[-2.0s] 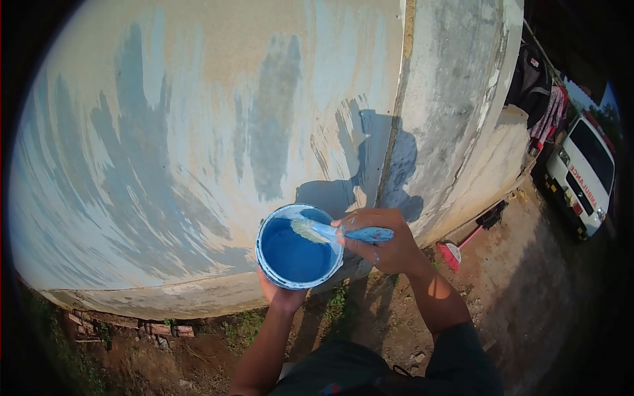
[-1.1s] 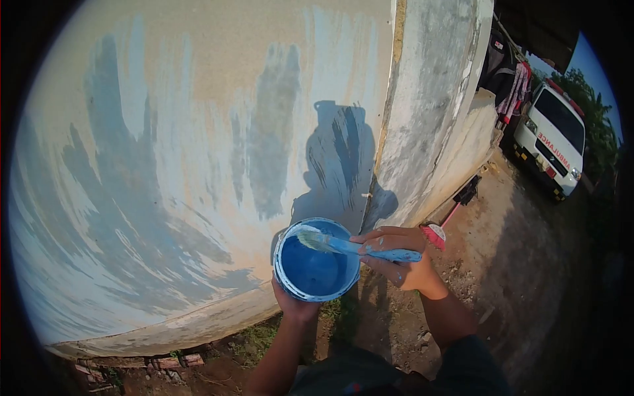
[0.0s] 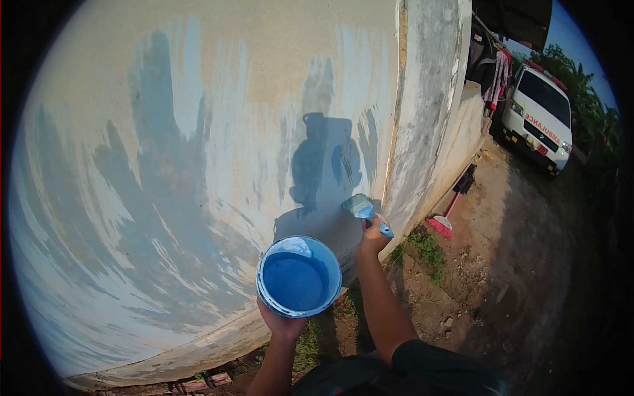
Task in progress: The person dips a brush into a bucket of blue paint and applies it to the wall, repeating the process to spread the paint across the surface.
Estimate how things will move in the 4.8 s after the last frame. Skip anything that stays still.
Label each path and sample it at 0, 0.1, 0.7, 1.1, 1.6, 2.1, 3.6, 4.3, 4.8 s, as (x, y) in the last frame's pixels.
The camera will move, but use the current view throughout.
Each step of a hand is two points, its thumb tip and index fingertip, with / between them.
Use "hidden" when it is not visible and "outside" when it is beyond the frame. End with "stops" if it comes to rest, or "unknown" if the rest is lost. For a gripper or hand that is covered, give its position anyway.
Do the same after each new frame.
blue paint bucket: (298, 277) (289, 282) (282, 302) (274, 311) (271, 315) (272, 316) (300, 299) (331, 252) (344, 236)
blue-handled paintbrush: (367, 213) (361, 219) (354, 235) (340, 222) (338, 253) (344, 266) (359, 232) (344, 252) (351, 232)
left hand: (261, 286)/(283, 269) (255, 291)/(276, 274) (251, 305)/(269, 291) (249, 313)/(267, 301) (252, 317)/(270, 306) (252, 317)/(271, 306) (275, 296)/(293, 287) (283, 253)/(310, 236) (292, 239)/(320, 222)
right hand: (372, 211)/(373, 210) (366, 210)/(367, 209) (362, 230)/(362, 229) (346, 229)/(346, 227) (340, 254)/(340, 252) (346, 264)/(346, 264) (359, 231)/(358, 231) (350, 260)/(342, 251) (360, 245)/(350, 238)

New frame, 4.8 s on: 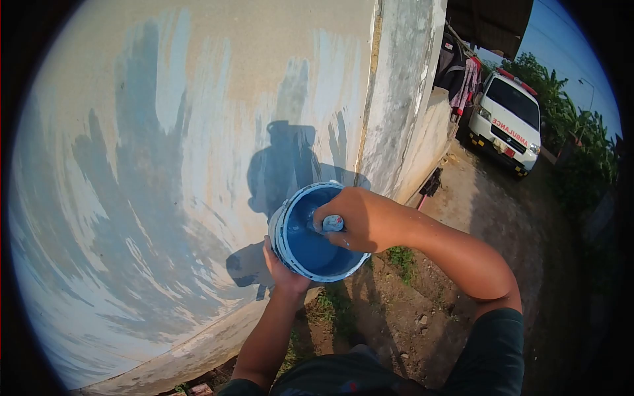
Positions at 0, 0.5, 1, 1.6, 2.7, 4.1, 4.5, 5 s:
blue paint bucket: (317, 233) (347, 205) (365, 191) (356, 164) (241, 147) (197, 170) (187, 189) (196, 203)
blue-handled paintbrush: (326, 224) (376, 199) (418, 153) (406, 142) outside (247, 64) outside (260, 69)
left hand: (265, 237)/(293, 220) (299, 218)/(323, 192) (325, 208)/(344, 184) (330, 188)/(346, 163) (195, 206)/(230, 156) (158, 239)/(191, 180) (167, 252)/(191, 194) (169, 267)/(194, 211)
right hand: (336, 236)/(325, 229) (384, 206)/(374, 203) (425, 165)/(419, 155) (414, 155)/(413, 145) outside (267, 71)/(251, 66) outside (275, 78)/(262, 69)

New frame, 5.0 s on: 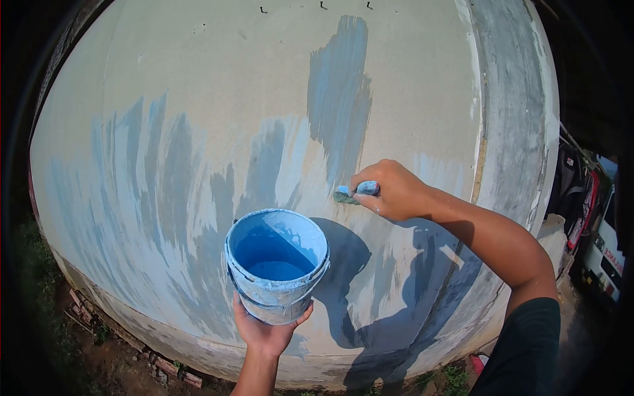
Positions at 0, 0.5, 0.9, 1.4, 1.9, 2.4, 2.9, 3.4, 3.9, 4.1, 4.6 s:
blue paint bucket: (276, 266) (290, 266) (281, 232) (289, 242) (267, 250) (266, 248) (271, 256) (288, 263) (280, 260) (290, 263) hidden
blue-handled paintbrush: (354, 192) (366, 187) (392, 139) (362, 261) (375, 69) (362, 113) (348, 207) (409, 129) (391, 124) (396, 125) (417, 153)
left hand: (235, 290)/(273, 270) (249, 292)/(286, 269) (249, 269)/(280, 240) (257, 281)/(284, 250) (235, 288)/(265, 258) (230, 279)/(265, 254) (227, 281)/(263, 261) (241, 282)/(280, 262) (244, 284)/(280, 265) (257, 287)/(291, 268) unknown
right hand: (363, 204)/(356, 192) (376, 202)/(366, 195) (400, 154)/(392, 144) (371, 262)/(360, 253) (378, 90)/(370, 79) (363, 132)/(358, 122) (358, 214)/(349, 205) (408, 144)/(402, 135) (393, 133)/(391, 127) (396, 148)/(395, 138) (419, 165)/(417, 159)

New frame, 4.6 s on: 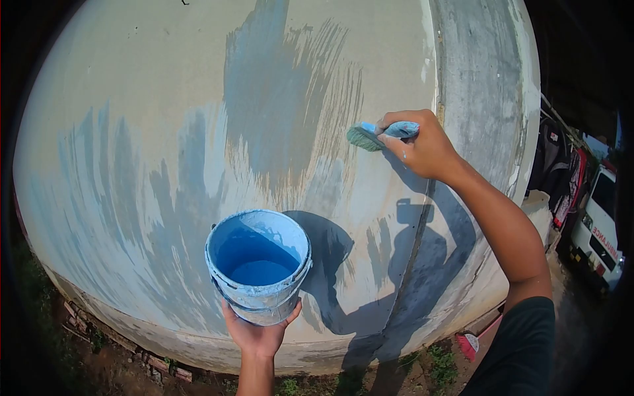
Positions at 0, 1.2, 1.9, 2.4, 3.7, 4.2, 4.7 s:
blue paint bucket: hidden (335, 287) (333, 298) (339, 277) (339, 182) (317, 178) (336, 196)
blue-handled paintbrush: (379, 133) (402, 250) (352, 291) (368, 259) (401, 58) outside outside
right hand: (383, 146)/(380, 140) (407, 248)/(400, 237) (360, 305)/(352, 299) (373, 268)/(366, 258) (405, 70)/(400, 53) outside outside

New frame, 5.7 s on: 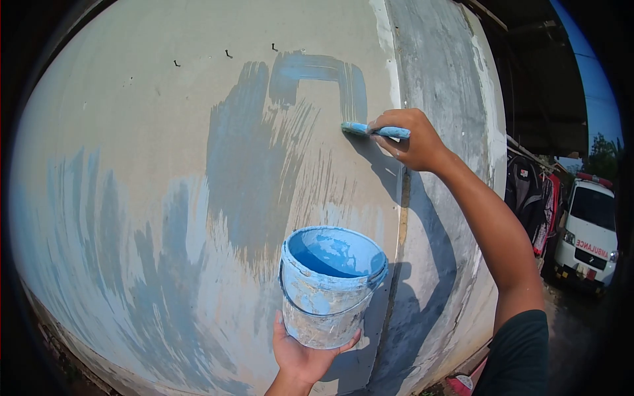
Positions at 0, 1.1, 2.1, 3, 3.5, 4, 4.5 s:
blue paint bucket: (330, 287) (367, 293) (335, 315) (329, 322) (324, 319) (317, 318) hidden
blue-handled paintbrush: (372, 130) (395, 167) (397, 275) (388, 274) (379, 228) (386, 117) (362, 225)
left hand: (284, 312)/(324, 292) (331, 320)/(359, 297) (301, 347)/(329, 320) (300, 353)/(326, 328) (294, 351)/(322, 324) (283, 349)/(314, 322) unknown
right hand: (377, 132)/(371, 127) (402, 177)/(396, 167) (407, 278)/(399, 275) (397, 281)/(389, 277) (388, 238)/(382, 235) (391, 129)/(384, 122) (370, 232)/(364, 226)

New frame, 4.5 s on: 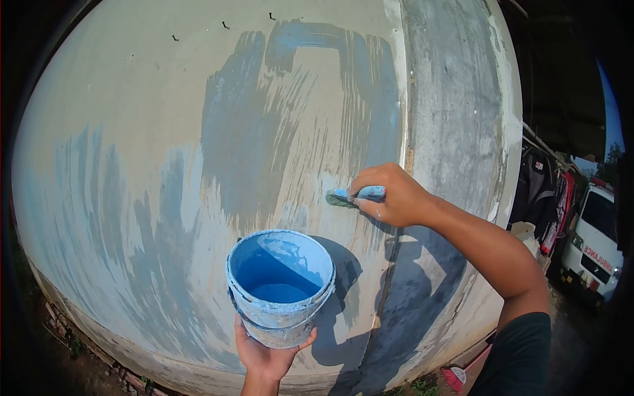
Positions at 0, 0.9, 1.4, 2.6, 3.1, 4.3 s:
blue paint bucket: hidden hidden (246, 293) (241, 301) (241, 320) (251, 324)
blue-handled paintbrush: (353, 196) (358, 129) (305, 229) (245, 274) (228, 313) (230, 316)
right hand: (362, 204)/(355, 197) (368, 140)/(358, 130) (314, 233)/(305, 224) (244, 290)/(239, 274) (234, 323)/(226, 312) (234, 327)/(227, 318)

